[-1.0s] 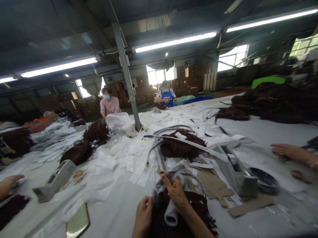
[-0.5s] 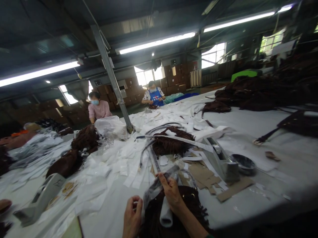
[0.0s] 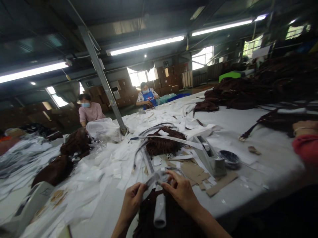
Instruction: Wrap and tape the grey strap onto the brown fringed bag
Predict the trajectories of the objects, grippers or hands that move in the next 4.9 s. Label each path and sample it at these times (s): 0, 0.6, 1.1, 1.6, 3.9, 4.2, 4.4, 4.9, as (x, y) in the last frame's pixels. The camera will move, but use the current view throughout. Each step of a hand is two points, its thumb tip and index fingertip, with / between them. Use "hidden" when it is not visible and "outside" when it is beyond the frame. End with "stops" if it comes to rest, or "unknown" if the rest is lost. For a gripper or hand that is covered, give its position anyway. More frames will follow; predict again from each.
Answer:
grey wrapped strap: (154, 178) (152, 183) (141, 181) (146, 183) hidden (155, 181) (156, 191) (154, 192)
left hand: (147, 182)/(145, 195) (153, 193)/(150, 181) (146, 184)/(144, 193) (145, 181)/(142, 193) unknown
right hand: (161, 182)/(162, 174) (162, 178)/(157, 177) (153, 189)/(145, 182) (150, 189)/(149, 195) unknown

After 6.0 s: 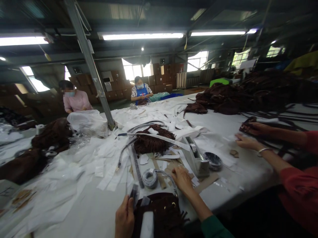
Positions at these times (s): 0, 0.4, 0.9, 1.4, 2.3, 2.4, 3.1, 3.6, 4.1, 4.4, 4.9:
brown fringed bag: (157, 218) (157, 218) (157, 218) (157, 218) (157, 218) (157, 218) (157, 218) (144, 231) (129, 218) (128, 224) (128, 224)
grey wrapped strap: (134, 193) (127, 192) (127, 194) (136, 197) (136, 191) (136, 192) (133, 189) (133, 190) (136, 168) (138, 179) (132, 176)
left hand: (132, 198)/(133, 200) (124, 195)/(131, 198) (124, 196)/(129, 200) (132, 199)/(134, 207) (137, 195)/(140, 195) (137, 195)/(141, 189) (133, 191)/(133, 203) (133, 193)/(133, 203) (135, 174)/(138, 169) (137, 181)/(138, 181) (131, 176)/(135, 177)
right hand: (173, 174)/(173, 174) (171, 166)/(170, 166) (129, 191)/(134, 201) (134, 195)/(137, 200) (137, 193)/(139, 193) (136, 194)/(137, 193) (132, 194)/(138, 192) (134, 190)/(136, 189) (133, 169)/(134, 170) (138, 175)/(137, 176) (134, 178)/(130, 173)

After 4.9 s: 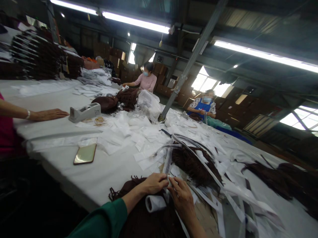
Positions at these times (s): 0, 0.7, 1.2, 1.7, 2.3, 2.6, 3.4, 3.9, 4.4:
grey wrapped strap: (169, 181) (171, 188) (169, 181) (169, 184) (173, 188) (169, 185) (169, 189) stops
left hand: (168, 181)/(169, 184) (169, 178)/(165, 185) (169, 181)/(168, 187) (169, 188)/(170, 187) (171, 193)/(170, 194) (171, 187)/(168, 191) (168, 191)/(167, 194) stops
right hand: (171, 186)/(169, 177) (173, 192)/(169, 185) (173, 190)/(167, 185) (177, 193)/(171, 173) (178, 189)/(172, 190) (178, 192)/(170, 185) outside outside outside

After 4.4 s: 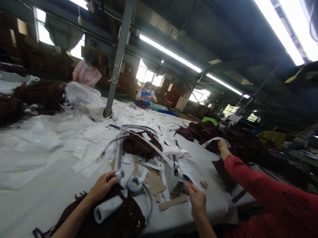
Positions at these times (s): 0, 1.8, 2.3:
piece of clear tape: (182, 182) (119, 179) hidden
right hand: (184, 182)/(183, 183) (121, 176)/(123, 185) (119, 176)/(124, 176)

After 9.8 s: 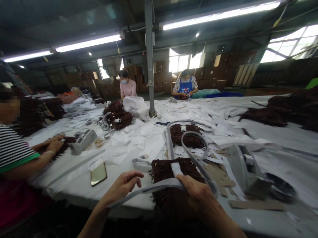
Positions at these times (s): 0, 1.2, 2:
grey wrapped strap: (166, 184) (158, 210) (154, 208)
left hand: (140, 177)/(143, 177) (132, 176)/(141, 179) (145, 213)/(145, 221)
right hand: (191, 186)/(177, 178) (181, 210)/(165, 198) (181, 209)/(167, 198)

